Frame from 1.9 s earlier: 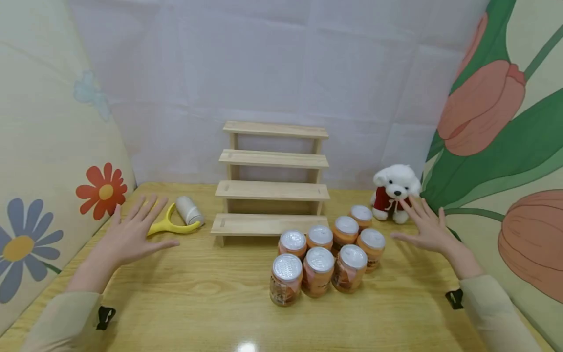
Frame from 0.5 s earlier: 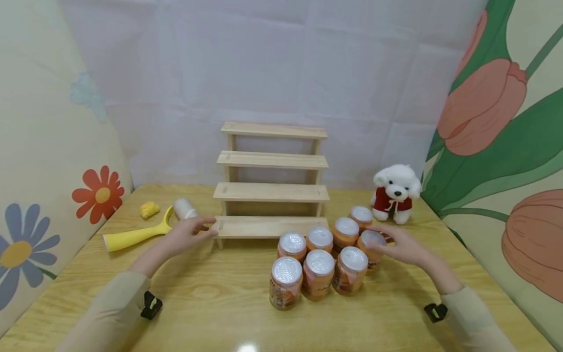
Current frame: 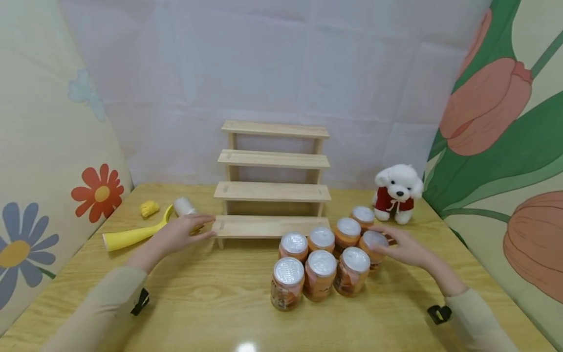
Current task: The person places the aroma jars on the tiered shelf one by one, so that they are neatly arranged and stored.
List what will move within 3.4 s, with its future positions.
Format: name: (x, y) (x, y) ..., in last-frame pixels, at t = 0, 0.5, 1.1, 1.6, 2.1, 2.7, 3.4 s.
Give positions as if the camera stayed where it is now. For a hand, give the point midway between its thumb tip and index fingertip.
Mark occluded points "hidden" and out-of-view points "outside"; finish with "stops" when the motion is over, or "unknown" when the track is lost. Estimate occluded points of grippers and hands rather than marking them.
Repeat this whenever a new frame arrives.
orange aroma jar with silver lid: (374, 248) (375, 249) (379, 248) (390, 229) (377, 194) (349, 159) (312, 130)
right hand: (349, 237) (352, 242) (358, 239) (371, 217) (361, 181) (335, 144) (298, 117)

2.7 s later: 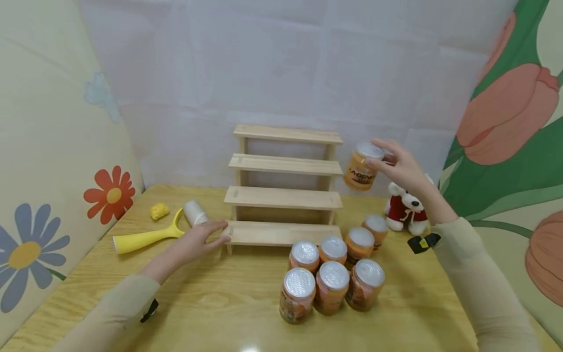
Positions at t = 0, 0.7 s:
orange aroma jar with silver lid: (363, 166) (325, 136)
right hand: (349, 150) (311, 122)

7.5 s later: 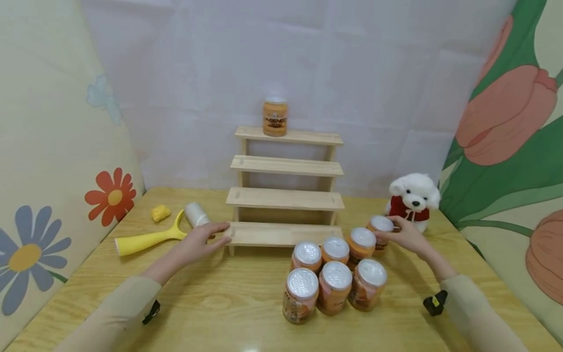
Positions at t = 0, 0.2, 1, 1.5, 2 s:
orange aroma jar with silver lid: (379, 232) (382, 231) (376, 200) (353, 169) (333, 142)
right hand: (360, 224) (363, 221) (358, 191) (336, 159) (316, 131)

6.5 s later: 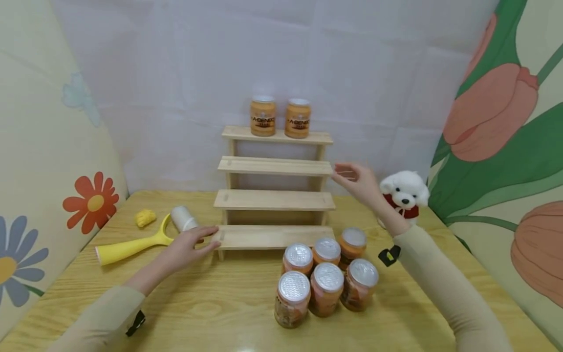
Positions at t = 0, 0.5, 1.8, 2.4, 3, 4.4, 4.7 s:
orange aroma jar with silver lid: (352, 245) (352, 245) (352, 245) (355, 245) (357, 232) (303, 169) (288, 160)
right hand: (314, 171) (320, 205) (338, 233) (335, 236) (339, 222) (286, 155) (271, 148)

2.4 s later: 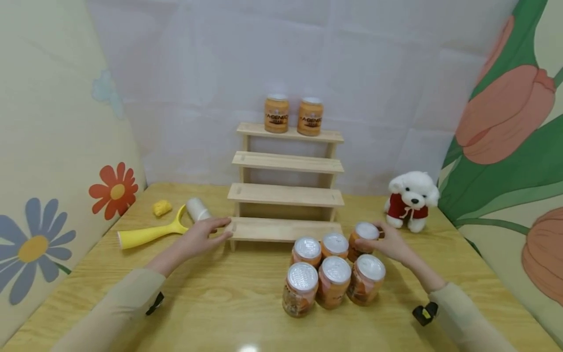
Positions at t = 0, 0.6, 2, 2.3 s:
orange aroma jar with silver lid: (363, 241) (365, 228) (315, 165) (301, 157)
right hand: (343, 233) (347, 218) (298, 152) (284, 144)

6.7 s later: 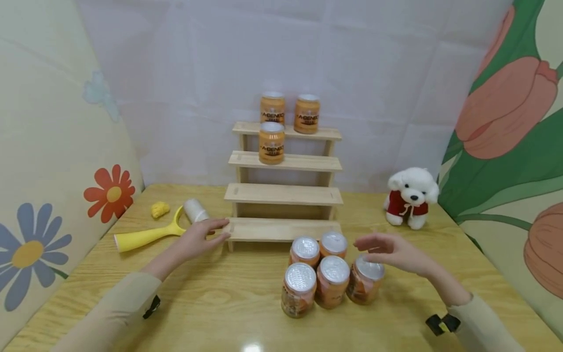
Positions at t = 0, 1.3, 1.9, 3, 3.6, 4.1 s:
orange aroma jar with silver lid: (365, 280) (367, 259) (363, 257) (367, 216) (345, 184) (325, 158)
right hand: (341, 247) (346, 241) (344, 245) (349, 203) (329, 170) (309, 143)

